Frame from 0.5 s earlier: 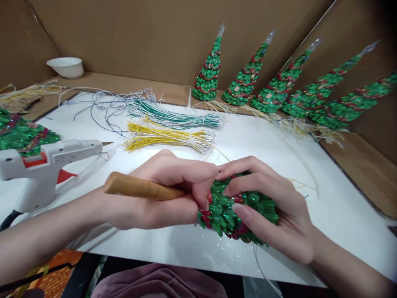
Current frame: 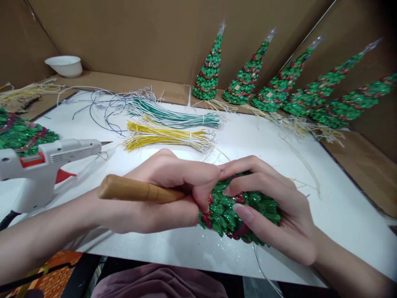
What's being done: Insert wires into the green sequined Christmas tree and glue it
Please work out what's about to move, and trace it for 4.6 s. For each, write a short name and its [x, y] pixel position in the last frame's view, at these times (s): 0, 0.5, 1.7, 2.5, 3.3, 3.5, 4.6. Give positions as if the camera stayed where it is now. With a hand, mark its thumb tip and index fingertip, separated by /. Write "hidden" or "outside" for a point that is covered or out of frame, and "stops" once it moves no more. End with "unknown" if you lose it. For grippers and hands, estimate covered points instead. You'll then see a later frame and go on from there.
wooden-handled awl: [150, 193] [146, 187] [156, 174] [152, 209] [148, 253] [145, 248] [143, 246]
left hand: [207, 204]/[193, 222] [204, 203]/[188, 219] [197, 188]/[192, 191] unknown

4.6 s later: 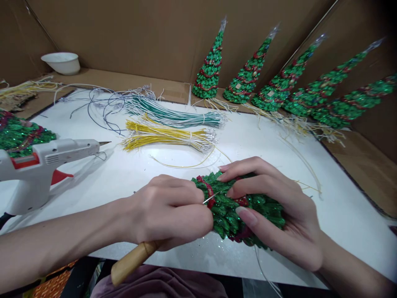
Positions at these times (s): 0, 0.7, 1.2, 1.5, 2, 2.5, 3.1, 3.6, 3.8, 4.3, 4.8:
wooden-handled awl: [143, 252] [138, 200] [137, 186] [139, 184] [140, 183] [140, 184] [139, 182] [139, 181] [137, 181] [133, 180] [137, 194]
green sequined Christmas tree: [226, 209] [221, 205] [217, 207] stops
left hand: [194, 209]/[178, 239] [184, 187]/[173, 197] [179, 178]/[168, 182] [179, 176]/[168, 181] [178, 177]/[169, 181] [179, 180]/[169, 182] [178, 179]/[168, 181] [179, 181]/[167, 182] [178, 180]/[166, 180] [175, 178]/[163, 178] [185, 189]/[172, 194]
right hand: [237, 208]/[229, 202] [229, 187]/[225, 189] [221, 183]/[219, 194] [228, 182]/[219, 195] [233, 179]/[224, 192] [239, 172]/[229, 186] [237, 176]/[227, 189] [243, 178]/[227, 192] [241, 176]/[226, 191] [232, 155]/[227, 168] [194, 137]/[196, 142]

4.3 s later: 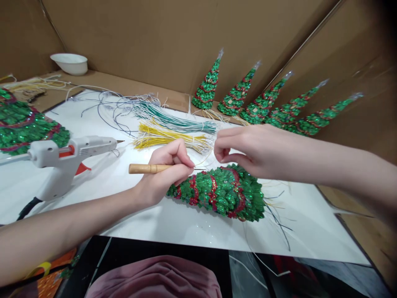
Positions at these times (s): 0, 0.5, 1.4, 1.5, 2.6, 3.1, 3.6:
wooden-handled awl: [159, 169] [164, 179] [181, 190] [182, 193] [180, 190] [162, 155] [177, 124]
green sequined Christmas tree: [217, 192] [217, 192] [223, 198] [224, 197] [222, 198] [214, 193] [210, 191]
left hand: [190, 168]/[183, 167] [198, 176]/[191, 178] [209, 189]/[206, 193] [209, 189]/[207, 196] [210, 191]/[205, 197] [197, 149]/[190, 144] [172, 133]/[166, 136]
right hand: [230, 154]/[226, 163] [203, 140]/[203, 144] [237, 175]/[229, 184] [237, 176]/[230, 185] [238, 179]/[232, 176] [238, 178]/[234, 172] [313, 140]/[285, 156]

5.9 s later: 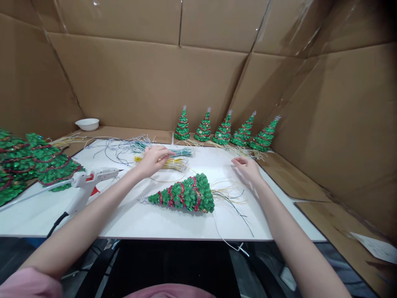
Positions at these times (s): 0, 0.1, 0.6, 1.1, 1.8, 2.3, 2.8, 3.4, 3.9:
green sequined Christmas tree: [184, 195] [184, 195] [187, 194] [189, 198] [193, 205] [193, 205] [194, 205] [192, 205] [190, 204]
left hand: [168, 156]/[174, 157] [179, 166]/[185, 163] [192, 206]/[197, 172] [195, 218]/[198, 172] [192, 212]/[204, 175] [191, 211]/[205, 177] [191, 209]/[206, 177] [187, 212]/[194, 172] [179, 215]/[189, 173]
right hand: [233, 161]/[233, 162] [233, 159]/[232, 160] [235, 153]/[235, 147] [225, 158]/[227, 146] [200, 199]/[200, 170] [200, 200]/[202, 169] [208, 198]/[204, 171] [207, 217]/[207, 171] [206, 218]/[206, 168]

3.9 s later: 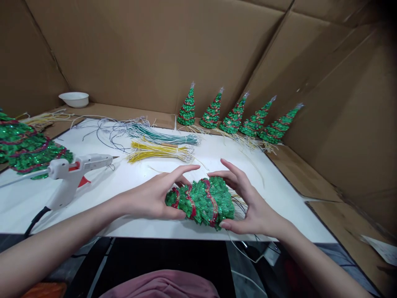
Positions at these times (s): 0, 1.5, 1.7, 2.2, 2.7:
left hand: [185, 216]/[199, 167] [187, 221]/[196, 170] [187, 213]/[200, 176] [189, 216]/[203, 181] [186, 213]/[205, 191]
right hand: [218, 221]/[221, 162] [224, 239]/[223, 169] [221, 232]/[224, 169] [220, 226]/[224, 175] [222, 226]/[229, 187]

